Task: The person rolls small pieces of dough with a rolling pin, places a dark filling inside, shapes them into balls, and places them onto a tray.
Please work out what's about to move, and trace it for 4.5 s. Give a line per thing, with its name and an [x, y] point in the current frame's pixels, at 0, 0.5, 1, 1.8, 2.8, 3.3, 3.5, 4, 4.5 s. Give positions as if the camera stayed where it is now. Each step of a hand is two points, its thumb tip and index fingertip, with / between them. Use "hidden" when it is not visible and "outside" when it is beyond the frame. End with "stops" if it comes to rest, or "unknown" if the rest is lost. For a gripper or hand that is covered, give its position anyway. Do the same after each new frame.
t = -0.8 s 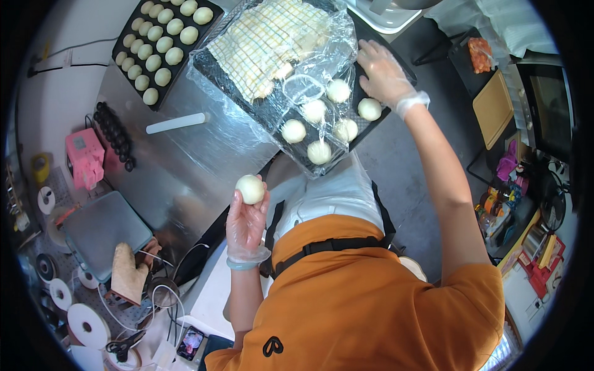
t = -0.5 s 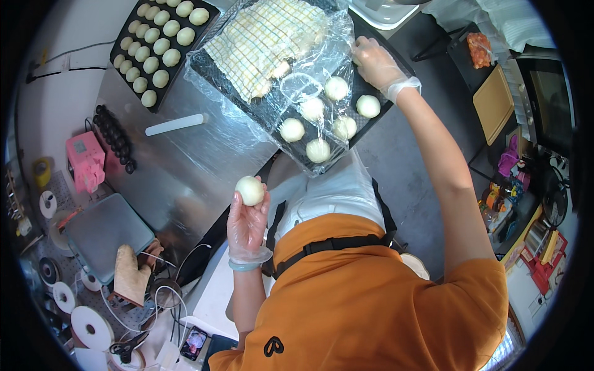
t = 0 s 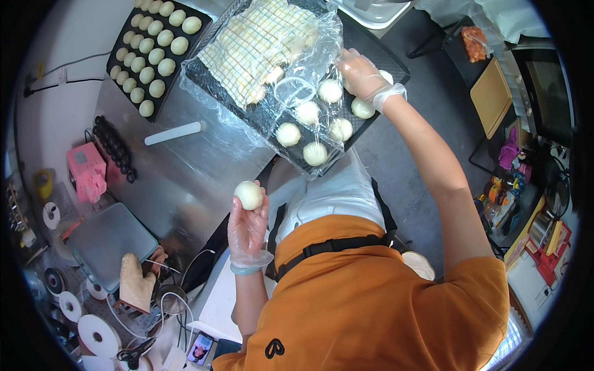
round white dough ball: [248, 195] [375, 74] [362, 53] [367, 45] stops
left hand: [232, 198]/[244, 185] [378, 73]/[371, 61] [370, 49]/[360, 45] [343, 109]/[348, 96] [288, 160]/[286, 148] unknown
right hand: [347, 73]/[336, 65] [377, 88]/[385, 56] [390, 85]/[402, 60] [364, 119]/[355, 97] [344, 133]/[334, 123] [357, 137]/[350, 103] [372, 113]/[366, 80] [337, 154]/[326, 124] [328, 145]/[321, 140]

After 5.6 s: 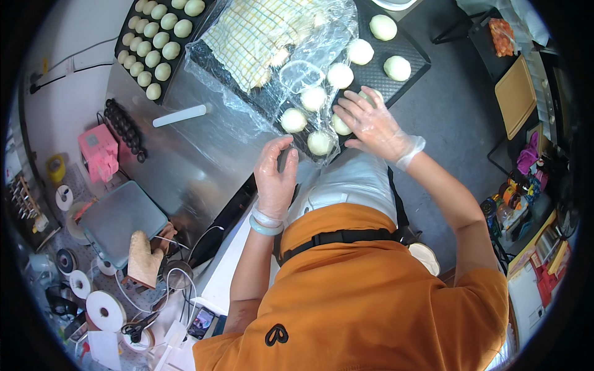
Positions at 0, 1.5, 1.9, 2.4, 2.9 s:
round white dough ball: [397, 68] [389, 76] [386, 77] [389, 75] hidden
left hand: [293, 152]/[290, 141] [293, 155]/[289, 143] [293, 155]/[290, 143] [293, 154]/[289, 143] [321, 128]/[299, 115]
right hand: [351, 138]/[338, 105] [391, 87]/[382, 60] [389, 90]/[379, 60] [379, 106]/[362, 86] [325, 54]/[319, 21]

